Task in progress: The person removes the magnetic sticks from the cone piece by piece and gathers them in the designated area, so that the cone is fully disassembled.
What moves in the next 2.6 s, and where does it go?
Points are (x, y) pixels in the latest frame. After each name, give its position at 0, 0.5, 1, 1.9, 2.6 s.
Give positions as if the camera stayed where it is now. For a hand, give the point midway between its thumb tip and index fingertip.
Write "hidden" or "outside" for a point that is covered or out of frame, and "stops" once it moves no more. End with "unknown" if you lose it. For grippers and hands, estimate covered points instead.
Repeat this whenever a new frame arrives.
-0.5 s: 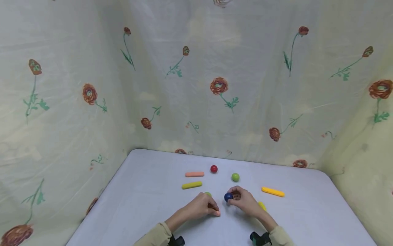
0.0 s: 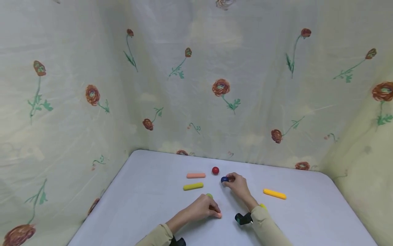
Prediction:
green ball: (209, 197) (209, 197) (209, 198) (215, 218) (214, 217)
curved pink stick: (217, 215) (217, 214) (211, 210) (225, 212) (225, 211)
left hand: (224, 208) (222, 205) (213, 191) (221, 210) (219, 209)
right hand: (227, 176) (226, 175) (216, 204) (228, 201) (229, 201)

